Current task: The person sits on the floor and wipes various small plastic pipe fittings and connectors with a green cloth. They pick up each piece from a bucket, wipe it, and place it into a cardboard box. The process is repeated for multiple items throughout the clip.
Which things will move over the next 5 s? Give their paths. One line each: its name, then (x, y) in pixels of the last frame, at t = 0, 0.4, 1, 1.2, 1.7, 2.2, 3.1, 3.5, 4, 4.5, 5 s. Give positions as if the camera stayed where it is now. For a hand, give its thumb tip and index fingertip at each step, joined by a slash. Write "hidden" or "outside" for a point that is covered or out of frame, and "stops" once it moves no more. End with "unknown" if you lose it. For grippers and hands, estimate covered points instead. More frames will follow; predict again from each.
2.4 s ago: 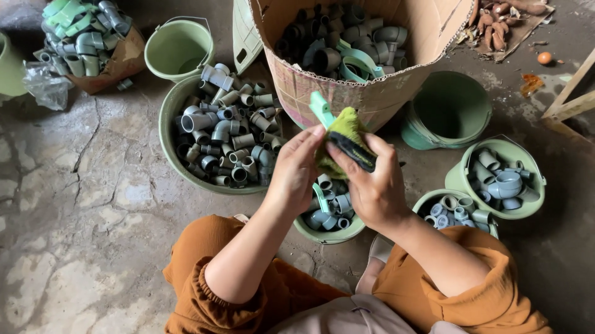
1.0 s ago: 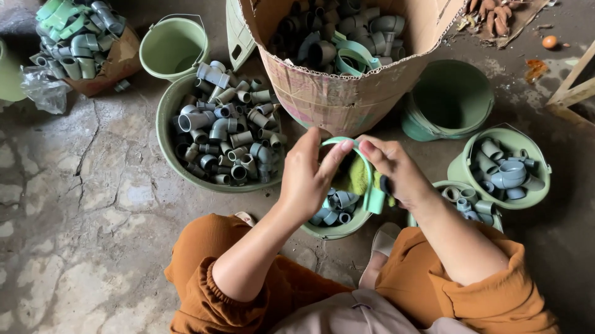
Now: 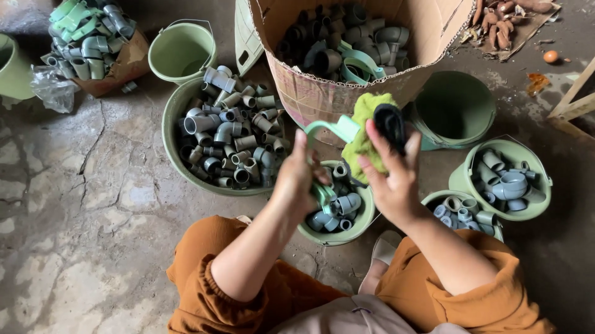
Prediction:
green cloth with black trim: (374, 135) (379, 136) (329, 144) (329, 157) (354, 192) (352, 209) (388, 163) (383, 153) (400, 138) (394, 142) (393, 142)
mint green curved pipe clamp: (318, 130) (327, 159) (331, 129) (323, 136) (323, 137) (261, 102) (362, 56) stops
left hand: (297, 128)/(315, 160) (315, 157)/(334, 171) (308, 138)/(332, 148) (302, 131)/(333, 133) (311, 135)/(334, 134) (252, 108)/(258, 105) (339, 166)/(332, 161) (331, 245)/(329, 240) outside/(573, 251) (384, 191)/(501, 174) (327, 193)/(318, 201)
right hand: (362, 154)/(369, 128) (364, 149)/(361, 140) (327, 170)/(323, 157) (334, 174)/(316, 168) (351, 194)/(335, 193) (349, 214)/(339, 210) (387, 171)/(380, 162) (383, 160)/(376, 154) (398, 139)/(394, 134) (394, 143)/(388, 139) (391, 144)/(385, 137)

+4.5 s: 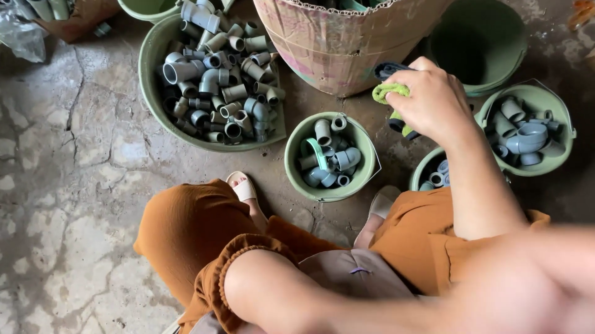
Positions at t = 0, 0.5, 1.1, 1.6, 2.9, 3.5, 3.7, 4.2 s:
green cloth with black trim: (391, 91) (390, 91) (341, 110) (356, 73) (378, 124) (373, 118) (374, 110) (324, 131)
mint green curved pipe clamp: (317, 153) (313, 147) hidden hidden (355, 89) (361, 83) (362, 82) (297, 97)
left hand: (320, 180)/(517, 140) (321, 149)/(311, 158) (338, 135)/(340, 134) (350, 139)/(346, 140) (342, 124)/(343, 123) (325, 82)/(322, 86) (318, 85)/(314, 98) (291, 78)/(306, 93)
right hand: (391, 92)/(385, 87) (387, 94)/(382, 86) (337, 125)/(331, 113) (351, 106)/(337, 90) (406, 100)/(395, 93) (389, 100)/(381, 100) (345, 115)/(373, 116) (311, 164)/(333, 131)

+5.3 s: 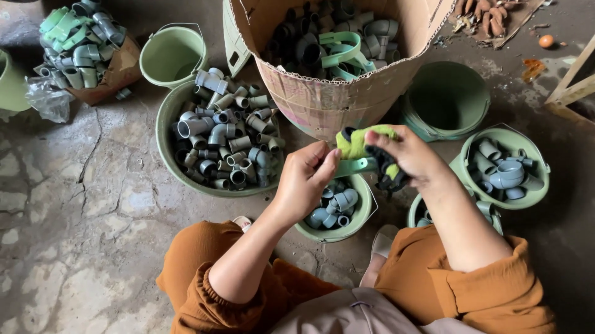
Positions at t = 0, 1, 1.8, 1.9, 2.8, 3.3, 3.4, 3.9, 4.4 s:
green cloth with black trim: (370, 151) (384, 124) (333, 148) (326, 149) (344, 195) (386, 174) (390, 131) (340, 151) (309, 166)
mint green curved pipe clamp: (350, 166) (312, 167) (346, 187) (341, 186) (328, 175) (283, 153) (288, 154) (296, 152) (292, 151)
left hand: (337, 152)/(328, 172) (307, 129)/(324, 129) (319, 141)/(334, 137) (319, 141)/(334, 136) (340, 144)/(342, 142) (281, 115)/(285, 113) (273, 118)/(281, 120) (279, 134)/(287, 137) (293, 149)/(301, 154)
right hand: (363, 134)/(361, 138) (391, 124)/(396, 108) (347, 164)/(329, 156) (334, 167)/(318, 158) (343, 197)/(335, 185) (393, 166)/(381, 152) (400, 133)/(407, 110) (348, 164)/(337, 148) (310, 184)/(297, 168)

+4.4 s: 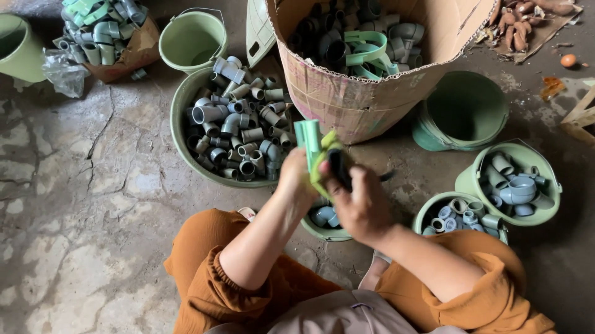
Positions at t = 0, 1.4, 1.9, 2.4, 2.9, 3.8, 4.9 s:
green cloth with black trim: (331, 164) (355, 139) (378, 133) (410, 118) (391, 125) (442, 107) (439, 114)
mint green curved pipe clamp: (310, 148) (321, 130) (321, 133) (351, 152) (332, 153) (354, 59) (354, 59)
left hand: (311, 146)/(318, 152) (329, 139)/(344, 150) (322, 126)/(340, 144) (346, 150)/(350, 172) (361, 170)/(352, 180) (356, 50)/(353, 45) (332, 180)/(330, 190)
right hand: (330, 183)/(320, 166) (349, 168)/(337, 153) (387, 153)/(367, 148) (421, 129)/(403, 119) (411, 139)/(382, 137) (460, 115)/(437, 98) (453, 117)/(432, 102)

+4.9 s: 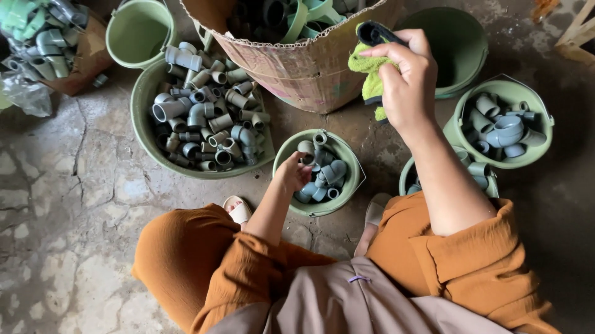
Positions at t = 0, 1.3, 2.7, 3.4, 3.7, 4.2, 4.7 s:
green cloth with black trim: (374, 67) (325, 105) (295, 115) (288, 114) (281, 127) (287, 125) (271, 137)
gray threaded pipe socket: (306, 151) (274, 135) (249, 138) (255, 142) (256, 137) (259, 137) (236, 135)
left hand: (306, 153)/(305, 164) (290, 134)/(287, 124) (246, 150)/(256, 112) (247, 142)/(252, 109) (229, 129)/(251, 111) (231, 127)/(258, 108) (239, 125)/(229, 116)
right hand: (390, 67)/(363, 55) (337, 90)/(327, 96) (302, 145)/(291, 120) (294, 140)/(283, 133) (276, 155)/(274, 122) (284, 151)/(286, 115) (273, 161)/(266, 153)

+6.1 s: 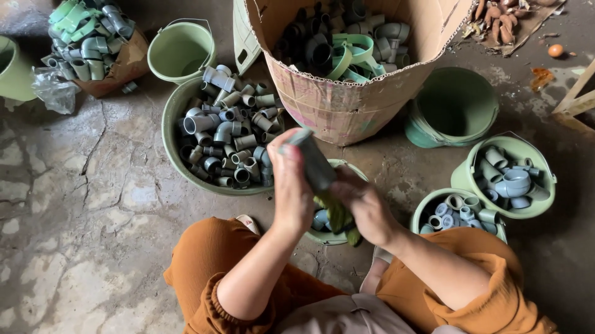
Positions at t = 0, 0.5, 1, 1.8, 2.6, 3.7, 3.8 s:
green cloth with black trim: (335, 212) (328, 165) (394, 148) (396, 148) (391, 147) (361, 140) (364, 139)
gray threaded pipe socket: (311, 160) (302, 150) (296, 142) hidden hidden hidden hidden
blue-gray pipe elbow: hidden hidden (354, 203) (354, 203) (349, 187) (330, 129) (320, 125)
left hand: (290, 147)/(300, 130) (310, 146)/(333, 159) (283, 127)/(285, 135) (320, 159)/(320, 151) (350, 188)/(344, 201) (336, 164)/(326, 145) (318, 151)/(319, 127)
right hand: (331, 188)/(318, 187) (324, 188)/(313, 182) (407, 161)/(404, 162) (407, 153)/(393, 153) (402, 157)/(394, 158) (353, 174)/(354, 162) (359, 166)/(361, 162)

